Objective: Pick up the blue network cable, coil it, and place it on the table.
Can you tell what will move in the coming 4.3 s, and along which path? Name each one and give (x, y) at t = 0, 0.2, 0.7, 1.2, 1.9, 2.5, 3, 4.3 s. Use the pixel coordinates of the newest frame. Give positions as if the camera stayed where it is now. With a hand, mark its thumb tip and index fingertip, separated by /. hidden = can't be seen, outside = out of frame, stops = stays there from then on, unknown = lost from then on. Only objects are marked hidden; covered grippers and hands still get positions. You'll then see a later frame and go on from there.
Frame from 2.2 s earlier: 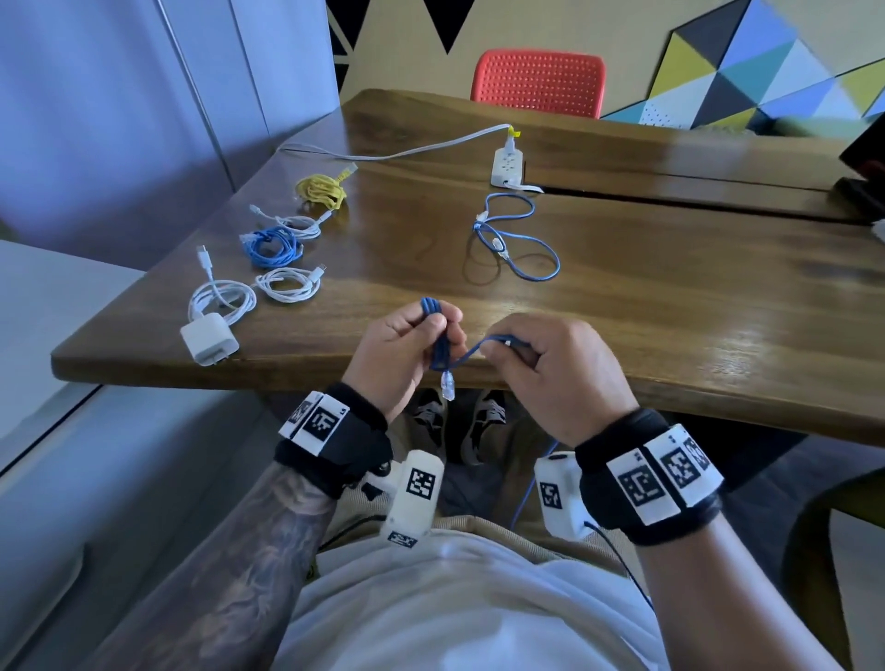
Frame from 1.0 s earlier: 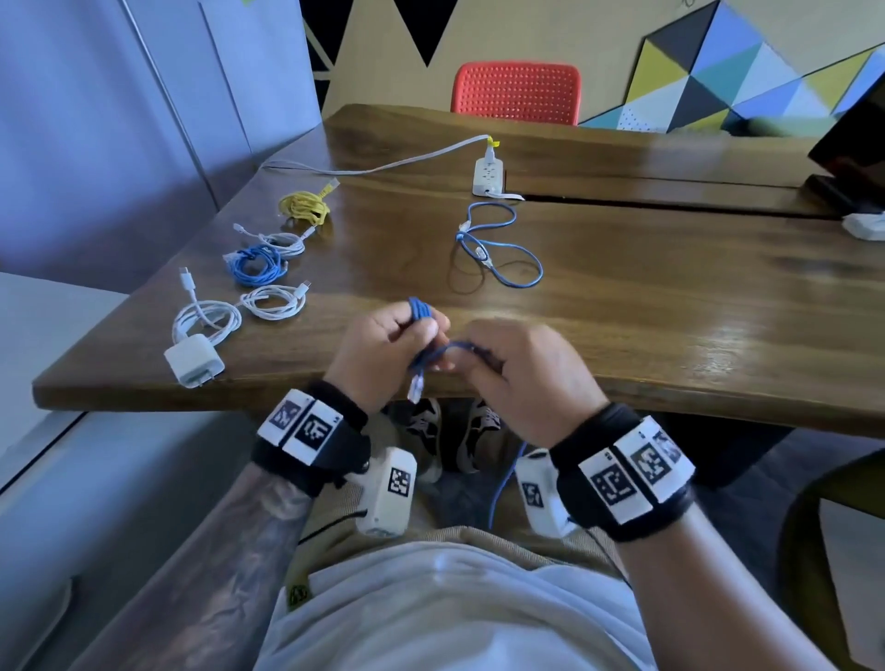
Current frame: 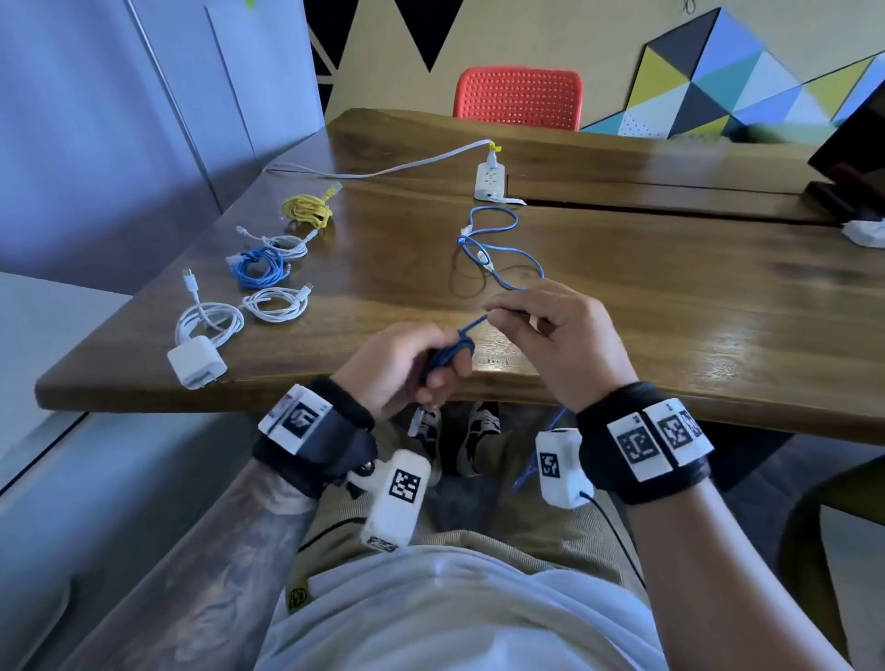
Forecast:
blue network cable: (451, 350) (432, 319) (450, 366) (425, 333) (444, 339) (411, 306) (407, 300) (432, 326)
left hand: (451, 330)/(467, 370) (415, 283)/(445, 288) (452, 344)/(460, 376) (401, 296)/(414, 317) (445, 291)/(460, 341) (379, 260)/(384, 286) (358, 259)/(367, 279) (396, 284)/(405, 313)
right hand: (495, 312)/(487, 305) (465, 357)/(447, 349) (467, 354)/(470, 355) (455, 366)/(442, 371) (458, 332)/(447, 355) (480, 356)/(488, 381) (447, 397)/(473, 414) (463, 331)/(478, 302)

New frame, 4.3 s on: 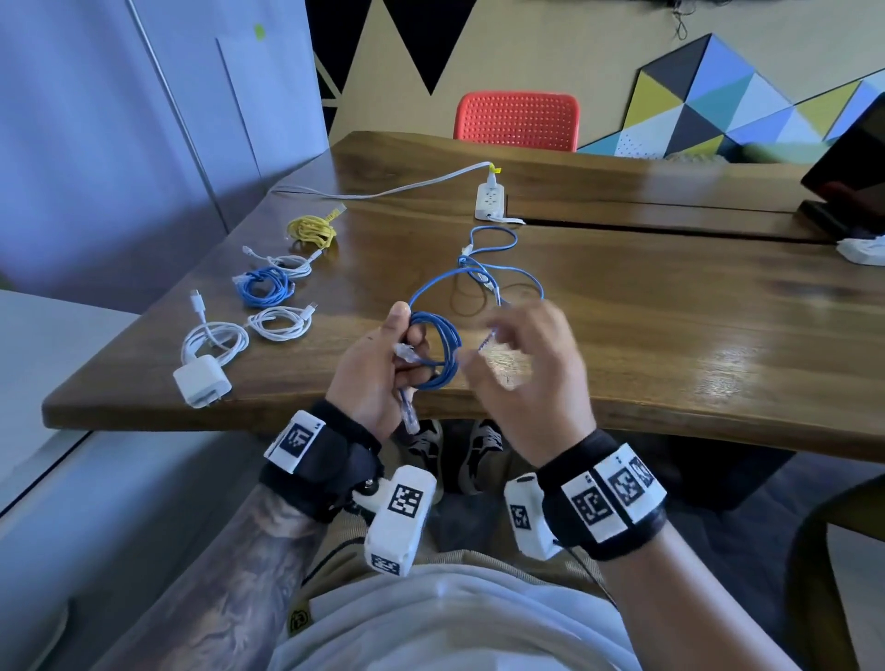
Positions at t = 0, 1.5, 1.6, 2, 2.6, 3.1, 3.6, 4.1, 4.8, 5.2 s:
blue network cable: (434, 346) (436, 353) (433, 368) (405, 337) (447, 333) (460, 331) (407, 323) (432, 335) (437, 334) (445, 337)
left hand: (399, 305)/(407, 333) (424, 314)/(407, 354) (426, 330)/(405, 364) (382, 295)/(374, 332) (418, 290)/(417, 330) (440, 299)/(440, 347) (379, 266)/(376, 321) (430, 298)/(420, 321) (450, 294)/(438, 330) (453, 298)/(435, 347)
right hand: (464, 351)/(479, 323) (525, 301)/(527, 286) (572, 276)/(576, 263) (516, 320)/(527, 313) (473, 319)/(459, 334) (433, 349)/(427, 357) (474, 319)/(485, 314) (457, 326)/(462, 317) (453, 350)/(455, 320) (525, 289)/(534, 283)

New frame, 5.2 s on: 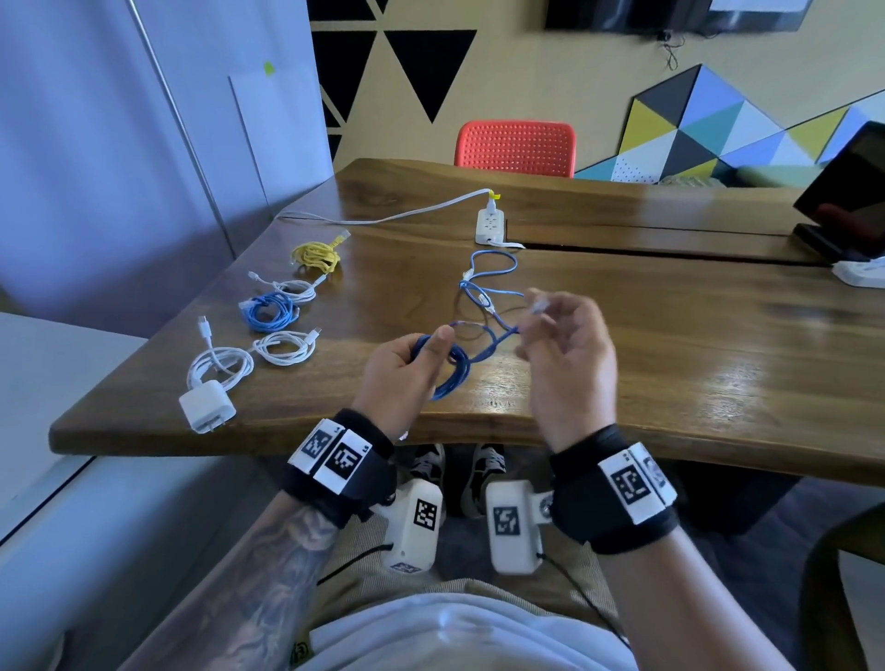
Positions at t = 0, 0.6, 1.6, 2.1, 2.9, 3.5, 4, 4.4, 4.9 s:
blue network cable: (447, 364) (453, 351) (452, 339) (455, 344) (455, 333) (449, 335) (452, 334) (443, 327) (442, 338)
left hand: (454, 325)/(437, 374) (444, 319)/(457, 327) (433, 292)/(451, 314) (440, 300)/(450, 328) (446, 298)/(452, 310) (422, 288)/(437, 307) (472, 333)/(465, 303) (456, 304)/(455, 297) (459, 323)/(454, 314)
right hand: (525, 316)/(533, 312) (554, 265)/(567, 250) (490, 338)/(470, 334) (501, 315)/(500, 295) (493, 318)/(486, 296) (489, 335)/(484, 308) (483, 326)/(493, 307) (509, 299)/(486, 303) (492, 331)/(476, 318)

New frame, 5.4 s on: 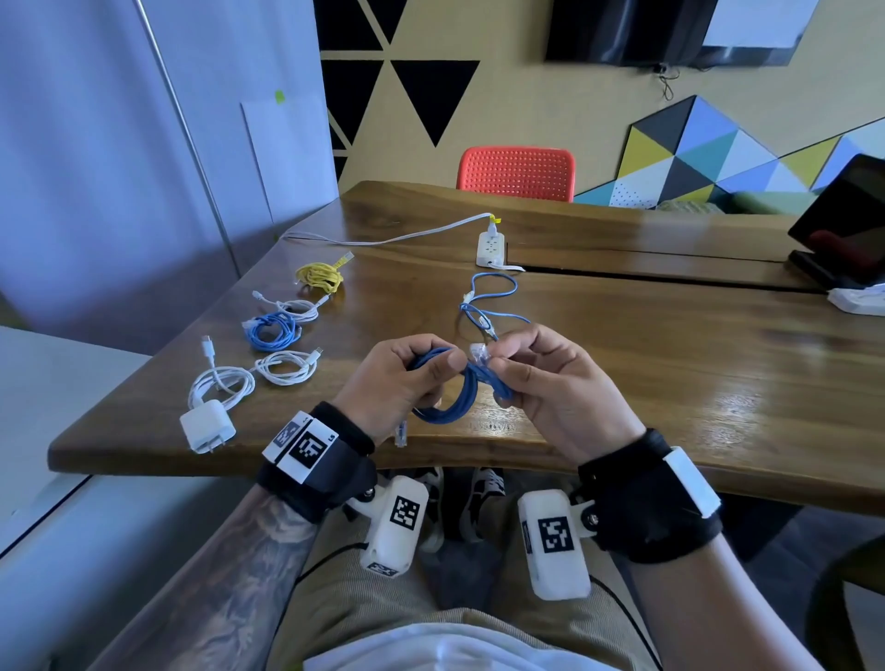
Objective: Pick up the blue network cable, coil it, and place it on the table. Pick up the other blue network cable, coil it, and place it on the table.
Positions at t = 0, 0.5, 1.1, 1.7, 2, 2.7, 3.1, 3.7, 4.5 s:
blue network cable: (451, 385) (442, 382) (443, 379) (435, 376) (431, 368) (428, 338) (411, 332) (377, 296) (368, 280)
left hand: (467, 351)/(461, 367) (456, 343)/(442, 374) (458, 351)/(450, 367) (444, 330)/(436, 359) (455, 350)/(443, 342) (408, 323)/(419, 323) (398, 334)/(400, 320) (385, 325)/(376, 321) (403, 315)/(403, 319)
right hand: (498, 368)/(502, 362) (476, 385)/(477, 338) (481, 352)/(476, 340) (479, 374)/(469, 339) (478, 364)/(469, 337) (449, 349)/(450, 341) (430, 334)/(431, 331) (389, 304)/(392, 305) (404, 266)/(419, 264)

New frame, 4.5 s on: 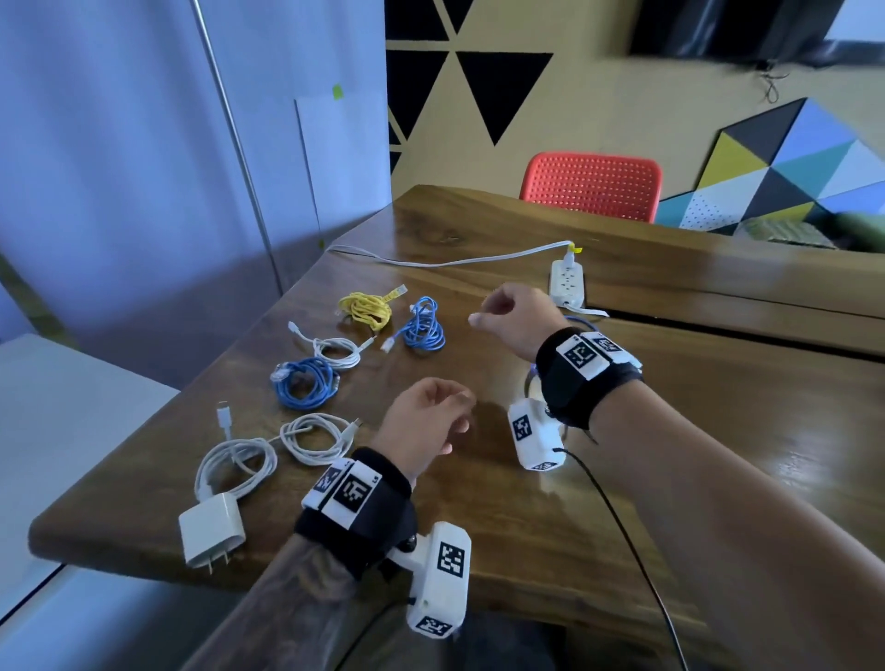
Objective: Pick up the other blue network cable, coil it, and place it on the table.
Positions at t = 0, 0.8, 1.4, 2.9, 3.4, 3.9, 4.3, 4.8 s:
light blue network cable: (578, 324) (628, 433) (577, 430) (636, 446) (572, 438) (595, 431) (593, 438) (591, 417)
left hand: (468, 389)/(468, 393) (573, 419)/(591, 403) (505, 334)/(522, 366) (542, 368)/(574, 386) (548, 351)/(576, 351) (572, 352)/(602, 357) (549, 356)/(571, 356) (552, 354)/(575, 343)
right hand: (471, 315)/(488, 312) (629, 400)/(622, 396) (793, 330)/(786, 339) (746, 428)/(739, 454) (621, 509)/(630, 526) (621, 488)/(651, 521) (622, 465)/(617, 523) (635, 451)/(617, 450)

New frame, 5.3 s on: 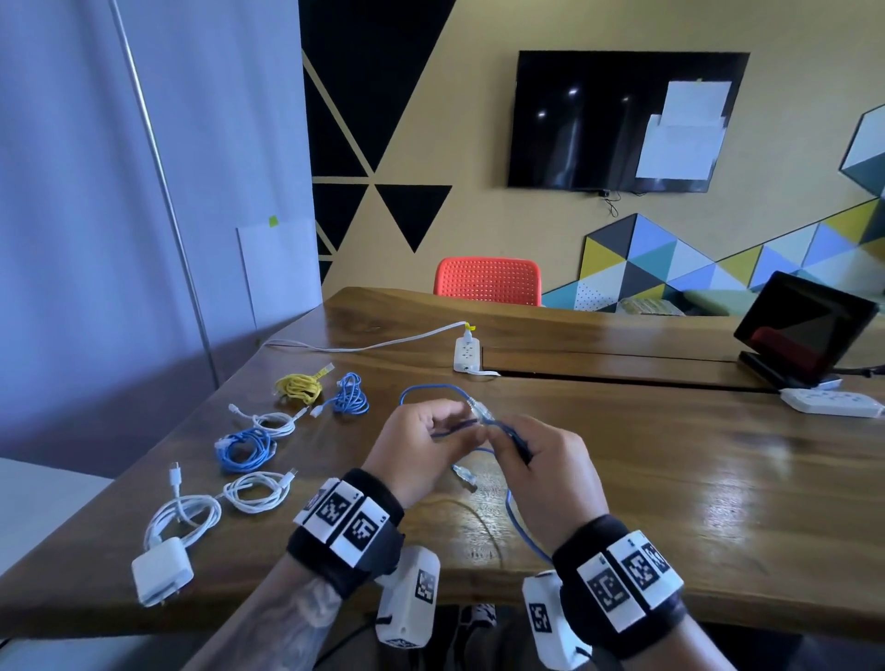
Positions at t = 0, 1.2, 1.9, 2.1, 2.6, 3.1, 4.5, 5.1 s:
left hand: (488, 429)/(478, 428) (454, 405)/(467, 402) (459, 400)/(465, 411) (462, 408)/(469, 419) (474, 424)/(483, 436) (474, 435)/(486, 423) (495, 432)/(496, 412) (498, 429)/(514, 378)
right hand: (494, 432)/(483, 434) (496, 421)/(500, 439) (486, 421)/(496, 433) (483, 419)/(491, 431) (490, 427)/(488, 437) (490, 428)/(490, 437) (506, 420)/(504, 424) (509, 410)/(506, 423)

